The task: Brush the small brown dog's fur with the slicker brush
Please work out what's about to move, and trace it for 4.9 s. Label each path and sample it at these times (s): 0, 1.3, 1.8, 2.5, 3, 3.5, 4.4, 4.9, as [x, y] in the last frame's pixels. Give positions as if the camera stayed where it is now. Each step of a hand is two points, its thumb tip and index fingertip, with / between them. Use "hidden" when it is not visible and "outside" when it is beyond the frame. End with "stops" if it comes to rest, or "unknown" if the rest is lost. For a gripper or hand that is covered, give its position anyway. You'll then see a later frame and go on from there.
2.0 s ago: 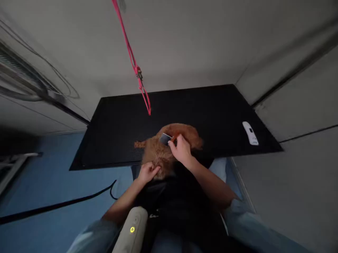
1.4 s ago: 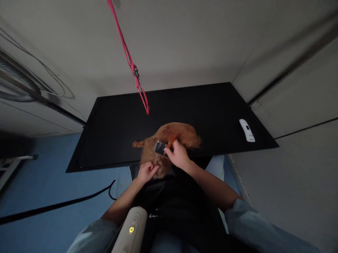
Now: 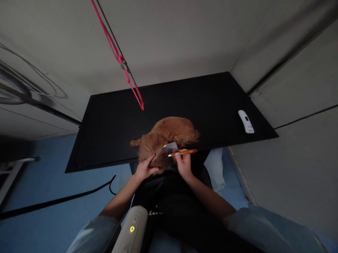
slicker brush with orange handle: [175, 152] [158, 131] [158, 135] [156, 149] [156, 134] [157, 128] [171, 151] [174, 152]
left hand: [158, 170]/[154, 155] [157, 166]/[161, 162] [156, 166]/[161, 161] [156, 165]/[160, 161] [156, 166]/[160, 161] [156, 166]/[161, 161] [152, 164]/[152, 155] [154, 165]/[153, 154]
right hand: [175, 153]/[176, 152] [158, 136]/[160, 133] [159, 138]/[161, 135] [159, 144]/[162, 140] [156, 139]/[159, 136] [157, 136]/[160, 133] [173, 152]/[176, 150] [175, 154]/[177, 153]

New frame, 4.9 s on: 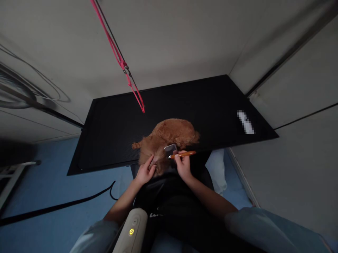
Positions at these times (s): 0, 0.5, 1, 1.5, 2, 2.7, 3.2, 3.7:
slicker brush with orange handle: [174, 153] [177, 153] [160, 142] [162, 138] [163, 148] [181, 138] [177, 131] [160, 135]
left hand: [154, 166]/[153, 155] [155, 168]/[156, 158] [157, 169]/[162, 163] [156, 169]/[161, 163] [154, 164]/[151, 155] [146, 153]/[148, 154] [158, 154]/[162, 151] [147, 149]/[155, 144]
right hand: [175, 155]/[177, 154] [174, 152]/[175, 152] [162, 145]/[163, 141] [163, 141]/[165, 137] [169, 144]/[171, 141] [179, 143]/[180, 141] [178, 135]/[180, 133] [166, 133]/[167, 131]

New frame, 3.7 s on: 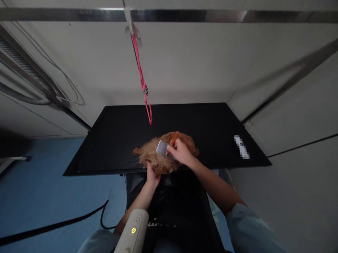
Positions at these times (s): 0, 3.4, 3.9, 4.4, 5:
slicker brush with orange handle: [165, 148] [163, 157] [166, 165] [167, 159] [186, 140]
right hand: [171, 146]/[173, 144] [168, 153]/[171, 152] [171, 155]/[175, 154] [173, 155]/[174, 152] [188, 144]/[188, 143]

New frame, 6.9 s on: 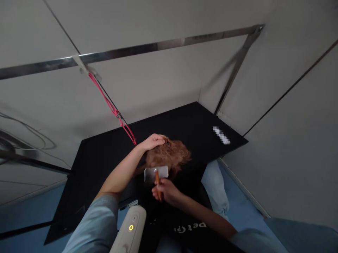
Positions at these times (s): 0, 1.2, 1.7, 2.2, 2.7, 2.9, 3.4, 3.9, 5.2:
slicker brush with orange handle: [157, 177] [165, 156] [158, 181] [173, 158] [171, 170] [171, 169] [172, 162] [159, 184] [169, 164]
right hand: [157, 177]/[158, 176] [158, 177]/[159, 176] [156, 181]/[158, 184] [165, 176]/[166, 177] [170, 174]/[170, 177] [169, 180]/[169, 182] [166, 178]/[165, 179] [158, 183]/[159, 187] [165, 170]/[163, 173]

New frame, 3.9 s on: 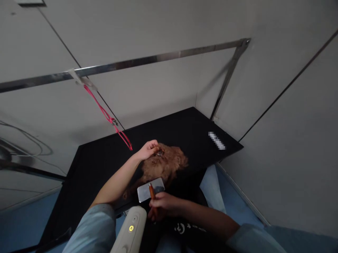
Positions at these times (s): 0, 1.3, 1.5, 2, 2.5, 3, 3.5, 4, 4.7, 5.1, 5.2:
slicker brush with orange handle: [152, 191] [162, 170] [160, 178] [158, 184] [160, 181] [162, 165] [150, 183] [154, 172] [149, 183] [157, 162] [153, 173]
left hand: [159, 147]/[157, 148] [167, 153]/[164, 153] [167, 154]/[164, 153] [169, 155]/[166, 154] unknown
right hand: [151, 191]/[152, 194] [159, 177]/[157, 179] [159, 176]/[156, 181] [157, 188]/[154, 192] [158, 180]/[157, 186] [154, 181]/[154, 186] [148, 183]/[149, 189] [149, 174]/[149, 180] [148, 178]/[148, 184] [150, 175]/[150, 179] [150, 176]/[150, 181]

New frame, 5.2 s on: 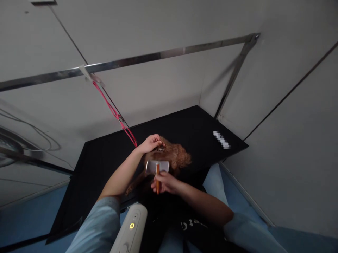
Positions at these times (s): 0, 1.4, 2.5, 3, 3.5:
slicker brush with orange handle: [157, 171] [162, 159] [154, 176] [156, 167] [157, 159]
left hand: [163, 142]/[158, 143] [164, 141]/[160, 142] [161, 141]/[157, 142] [160, 140]/[156, 141] [156, 139]/[152, 141]

